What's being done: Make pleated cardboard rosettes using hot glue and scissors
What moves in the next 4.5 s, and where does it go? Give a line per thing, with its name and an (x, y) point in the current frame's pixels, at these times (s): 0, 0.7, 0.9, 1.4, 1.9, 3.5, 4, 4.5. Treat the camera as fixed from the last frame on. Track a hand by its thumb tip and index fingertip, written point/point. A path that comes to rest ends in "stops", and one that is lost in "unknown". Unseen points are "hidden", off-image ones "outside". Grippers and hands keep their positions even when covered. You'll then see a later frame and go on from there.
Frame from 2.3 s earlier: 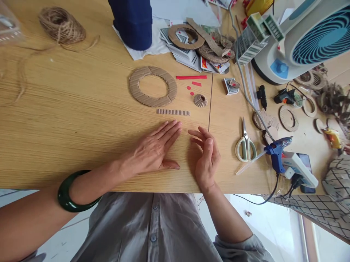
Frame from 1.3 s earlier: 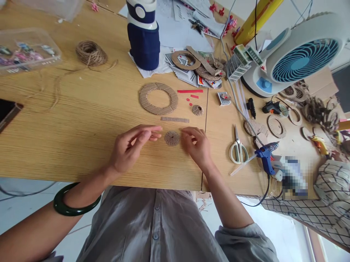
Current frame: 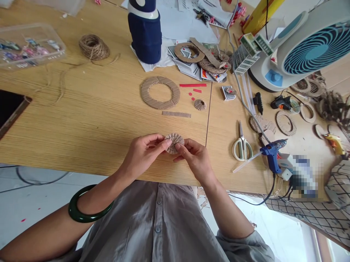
flat pleated cardboard rosette: (174, 143) (175, 147) (174, 146) (178, 146) (177, 147) (177, 131) (175, 134) (175, 134)
blue hot glue gun: (273, 152) (273, 152) (273, 152) (273, 152) (273, 152) (273, 152) (273, 152) (319, 149)
left hand: (174, 141)/(171, 145) (179, 143)/(176, 151) (178, 145)/(175, 150) (176, 139)/(181, 149) (182, 148)/(181, 150) (180, 134)/(182, 132) (173, 115)/(174, 114) (173, 120)/(179, 119)
right hand: (175, 144)/(175, 149) (175, 150)/(177, 155) (178, 148)/(179, 147) (184, 142)/(185, 148) (182, 144)/(183, 149) (223, 107)/(218, 107) (267, 162)/(273, 161) (295, 154)/(296, 153)

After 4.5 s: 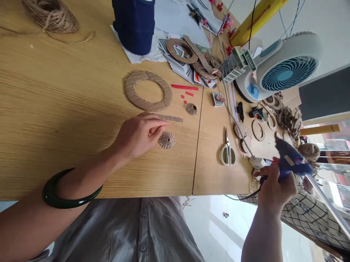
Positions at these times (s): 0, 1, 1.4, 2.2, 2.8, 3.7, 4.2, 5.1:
blue hot glue gun: (290, 159) (197, 149) (195, 149) (196, 150) stops
left hand: (165, 126)/(171, 124) (165, 133)/(169, 125) stops
right hand: (272, 162)/(271, 160) (194, 159)/(192, 162) (190, 160)/(190, 161) (190, 160)/(199, 171) (191, 164)/(201, 177) stops

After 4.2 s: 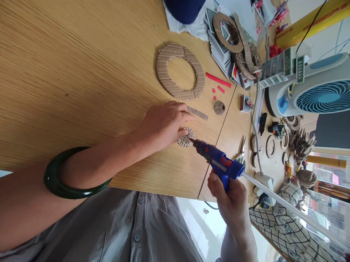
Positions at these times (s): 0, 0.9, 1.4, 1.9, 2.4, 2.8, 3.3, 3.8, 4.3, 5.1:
blue hot glue gun: (221, 162) (219, 160) (251, 169) (274, 176) (265, 169) stops
small red paper dot: (213, 90) (213, 90) (213, 90) (213, 90) (213, 90) (213, 90) (215, 90) (202, 116) (202, 119) (203, 120)

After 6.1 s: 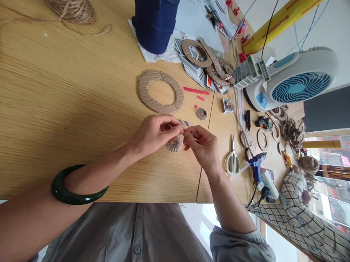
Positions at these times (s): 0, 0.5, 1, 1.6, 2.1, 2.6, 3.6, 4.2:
small red paper dot: (183, 130) (184, 131) (184, 134) (175, 144) (175, 142) (177, 141) stops
left hand: (184, 128)/(183, 132) (185, 126)/(183, 133) (184, 132)/(182, 136) (177, 125)/(178, 127) (175, 128)/(177, 130) (174, 132)/(178, 131) (176, 137)/(179, 127) (175, 135)/(179, 127)
right hand: (182, 133)/(184, 136) (183, 132)/(185, 136) (185, 133)/(185, 136) (178, 142)/(180, 146) (178, 140)/(178, 144) (177, 138)/(183, 142) (190, 136)/(185, 139) (186, 150)/(177, 142)

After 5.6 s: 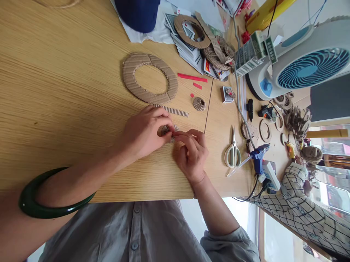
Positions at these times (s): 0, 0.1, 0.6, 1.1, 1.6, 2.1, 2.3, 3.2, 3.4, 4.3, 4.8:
flat pleated cardboard rosette: (168, 132) (170, 132) (175, 132) (173, 129) (173, 130) (170, 129) (171, 130) (164, 138) (162, 138) (162, 138) (162, 141)
small red paper dot: (173, 134) (173, 134) (176, 132) (174, 131) (173, 129) hidden hidden (164, 139) (162, 139) (162, 139) (162, 143)
left hand: (170, 129)/(172, 131) (170, 126)/(174, 129) (170, 108)/(172, 113) (177, 129)/(179, 114) (176, 123)/(179, 118) (178, 128)/(178, 119) (178, 131)/(178, 121) (173, 123)/(170, 125) (162, 104)/(164, 101) (145, 117)/(145, 119) (164, 136)/(160, 133)
right hand: (186, 143)/(174, 143) (185, 143)/(173, 142) (192, 143)/(179, 139) (188, 146)/(175, 140) (199, 138)/(192, 132) (212, 131)/(198, 136) (211, 129)/(203, 123) (216, 130)/(204, 134) (231, 137)/(218, 153) (211, 212)/(214, 211) (248, 210)/(243, 203)

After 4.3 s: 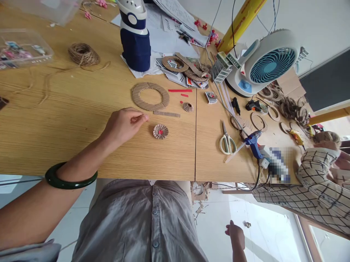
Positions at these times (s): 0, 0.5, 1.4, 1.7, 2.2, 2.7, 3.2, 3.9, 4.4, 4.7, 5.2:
flat pleated cardboard rosette: (160, 132) (162, 134) (174, 124) (173, 120) (174, 115) (176, 117) (162, 106) stops
small red paper dot: (160, 132) (162, 134) (174, 125) (174, 121) (174, 116) hidden hidden hidden hidden hidden hidden
white-handled scissors: (226, 140) (226, 140) (220, 125) (216, 118) (189, 112) (191, 112) (187, 121) (182, 124) stops
left hand: (147, 117)/(148, 121) (163, 131)/(159, 129) (180, 121)/(178, 120) (175, 119)/(176, 112) (176, 111)/(177, 109) (178, 117)/(179, 116) (165, 105)/(164, 110) (167, 107)/(167, 110) stops
right hand: (228, 215)/(231, 215) (260, 200)/(255, 196) unknown

